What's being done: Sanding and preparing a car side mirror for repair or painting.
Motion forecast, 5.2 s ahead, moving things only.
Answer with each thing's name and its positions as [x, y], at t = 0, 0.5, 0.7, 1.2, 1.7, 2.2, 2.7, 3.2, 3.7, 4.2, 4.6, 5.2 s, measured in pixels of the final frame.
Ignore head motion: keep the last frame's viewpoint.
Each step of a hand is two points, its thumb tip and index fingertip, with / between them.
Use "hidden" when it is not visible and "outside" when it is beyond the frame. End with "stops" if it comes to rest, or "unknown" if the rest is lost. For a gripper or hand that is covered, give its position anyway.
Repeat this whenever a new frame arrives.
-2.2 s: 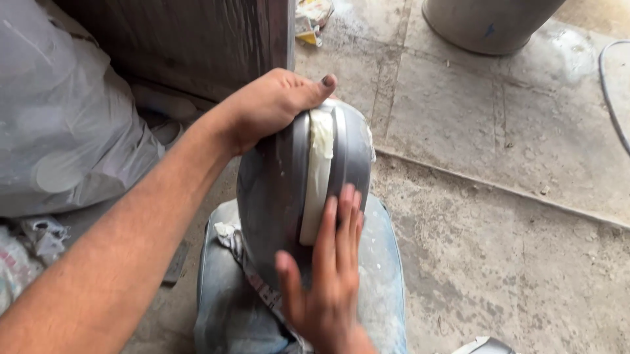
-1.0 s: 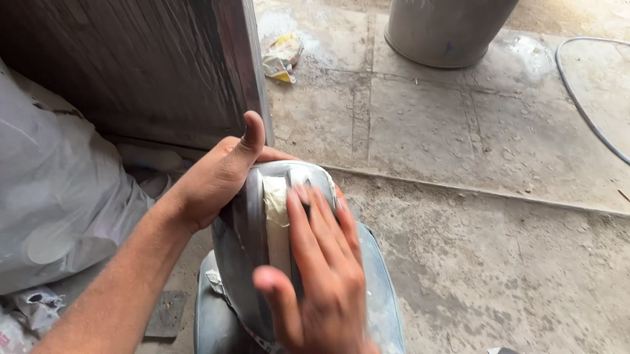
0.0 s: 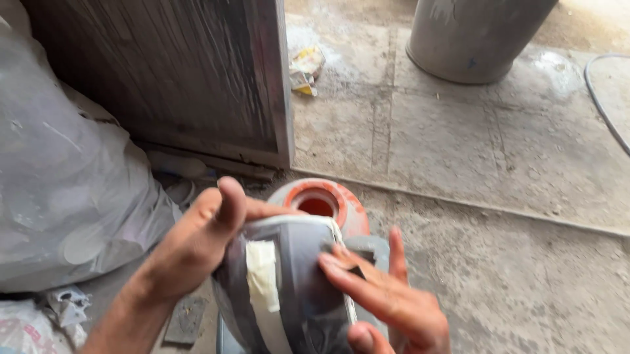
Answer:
grey car side mirror with masking tape: [285, 293] [282, 294] [281, 297] [279, 298] [273, 298] [266, 296] [273, 292] [280, 286] [278, 285] [287, 275] [294, 265] [308, 257]
small black piece of sandpaper: [354, 267] [326, 235] [357, 272] [342, 276] [329, 280] [323, 270] [330, 236] [324, 280] [313, 253] [303, 229] hidden hidden
left hand: [231, 187]/[303, 225] [239, 194]/[305, 228] [238, 199]/[302, 230] [225, 193]/[296, 228] [219, 195]/[294, 228] [202, 196]/[288, 227] [211, 185]/[295, 219] [226, 170]/[296, 202] [236, 161]/[295, 197] [231, 155]/[289, 195] [235, 148]/[290, 188] [261, 138]/[305, 180]
right hand: [343, 321]/[335, 266] [312, 319]/[308, 243] [313, 343]/[318, 271] [315, 290]/[296, 251] [310, 301]/[310, 272] [318, 296]/[314, 261] [324, 281]/[313, 236] [336, 309]/[329, 280] [275, 297]/[273, 261] [221, 345]/[281, 242] [226, 353]/[298, 267] [276, 336]/[332, 273]

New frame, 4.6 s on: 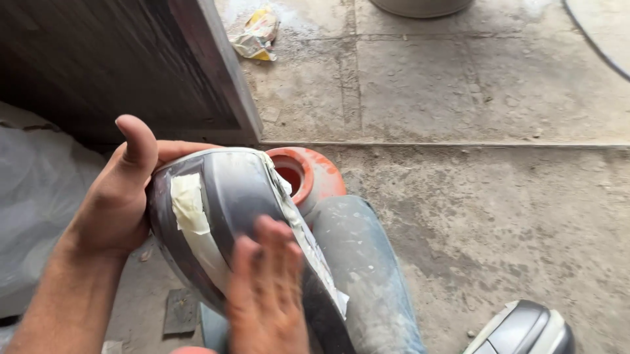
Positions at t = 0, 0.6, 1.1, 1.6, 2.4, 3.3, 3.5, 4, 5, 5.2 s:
grey car side mirror with masking tape: [241, 241] [255, 230] [262, 228] [267, 224] [263, 227] [261, 232] [256, 237] [246, 229] [254, 239] [265, 236]
left hand: [127, 121]/[229, 160] [156, 104]/[246, 147] [180, 98]/[253, 140] [202, 90]/[259, 137] [198, 92]/[258, 139] [200, 99]/[259, 146] [207, 105]/[256, 149] [211, 107]/[269, 149] [205, 105]/[269, 152] [249, 108]/[267, 164]
right hand: [184, 342]/[253, 242] [242, 315]/[291, 242] [248, 334]/[285, 274] [237, 341]/[279, 280] [251, 332]/[274, 280] [265, 323]/[288, 269] [218, 312]/[276, 217] [211, 264]/[272, 166] [299, 206]/[276, 176] [310, 152]/[272, 133]

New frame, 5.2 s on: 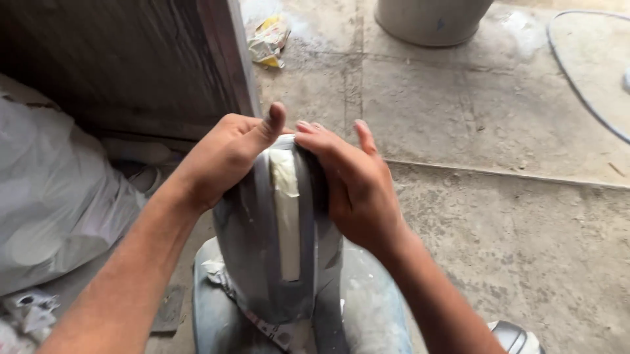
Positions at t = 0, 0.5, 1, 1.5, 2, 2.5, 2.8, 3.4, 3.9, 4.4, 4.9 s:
grey car side mirror with masking tape: [276, 234] [272, 236] [275, 238] [268, 236] [269, 229] [271, 226] [274, 229] [260, 239] [263, 240] [261, 233] [275, 224]
left hand: [277, 111]/[281, 166] [282, 133]/[293, 154] [283, 134]/[292, 154] [287, 126]/[290, 154] [282, 124]/[290, 150] [278, 126]/[289, 155] [274, 128]/[279, 158] [259, 135]/[271, 168] [266, 135]/[277, 168] [238, 103]/[276, 158] [264, 93]/[291, 147]
right hand: [330, 158]/[299, 136] [321, 179]/[287, 148] [332, 162]/[303, 138] [320, 205]/[294, 158] [314, 245]/[304, 182] [269, 239]/[313, 173] [266, 329]/[311, 267] [266, 277]/[301, 222] [278, 179]/[296, 136] [266, 214]/[287, 156] [269, 252]/[316, 192]

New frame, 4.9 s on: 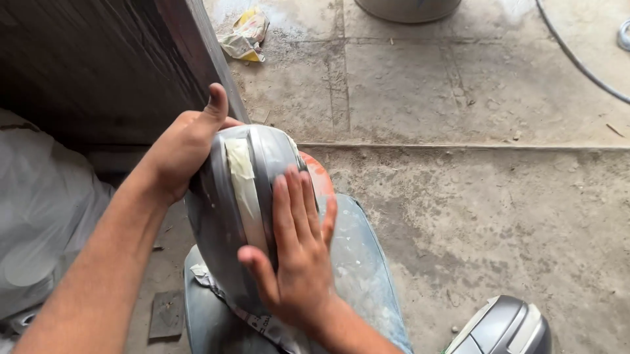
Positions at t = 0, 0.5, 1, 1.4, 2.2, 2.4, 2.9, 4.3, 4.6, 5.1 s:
grey car side mirror with masking tape: [248, 221] [257, 218] [258, 222] [235, 220] [137, 257] [185, 303] [242, 318] [268, 317] [264, 321] [247, 332]
small black piece of sandpaper: hidden hidden [334, 218] [346, 280] [328, 217] [323, 140] [199, 195] hidden hidden hidden
left hand: [216, 88]/[257, 141] [224, 87]/[259, 140] [246, 113]/[248, 157] [182, 114]/[199, 154] outside outside unknown
right hand: [244, 251]/[287, 184] [259, 287]/[306, 227] [356, 242]/[340, 215] [358, 279]/[347, 275] [360, 237]/[337, 213] [349, 160]/[332, 131] [232, 202]/[197, 183] outside [261, 324]/[229, 325] [299, 279]/[272, 272]

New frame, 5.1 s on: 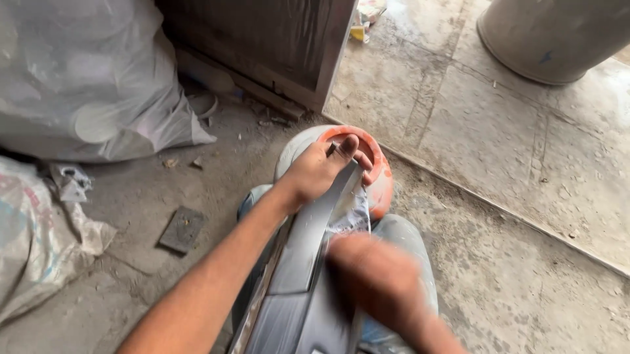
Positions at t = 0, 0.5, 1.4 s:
grey car side mirror with masking tape: [305, 290] [279, 270] [296, 274]
left hand: [351, 140]/[367, 165] [287, 144]/[321, 168] [284, 138]/[321, 164]
right hand: [369, 267]/[350, 249] [323, 168]/[321, 163] [477, 216]/[474, 205]

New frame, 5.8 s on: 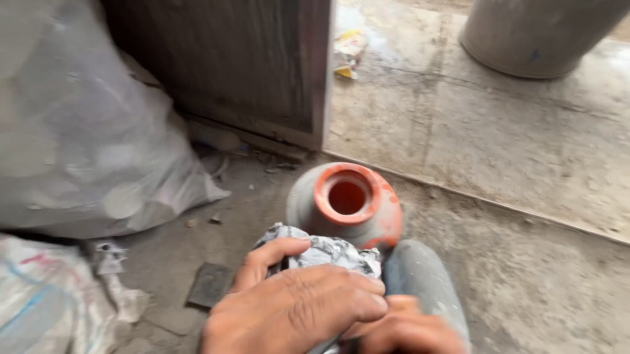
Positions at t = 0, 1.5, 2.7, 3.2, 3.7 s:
grey car side mirror with masking tape: [330, 295] [297, 316] [289, 321] [281, 325] [284, 321]
left hand: [361, 324]/[367, 303] [328, 346]/[360, 301] outside/[340, 271] [231, 322]/[320, 264] [233, 318]/[314, 258]
right hand: outside [380, 351]/outside [367, 324]/[360, 343] outside/[340, 340] [327, 346]/[319, 327]

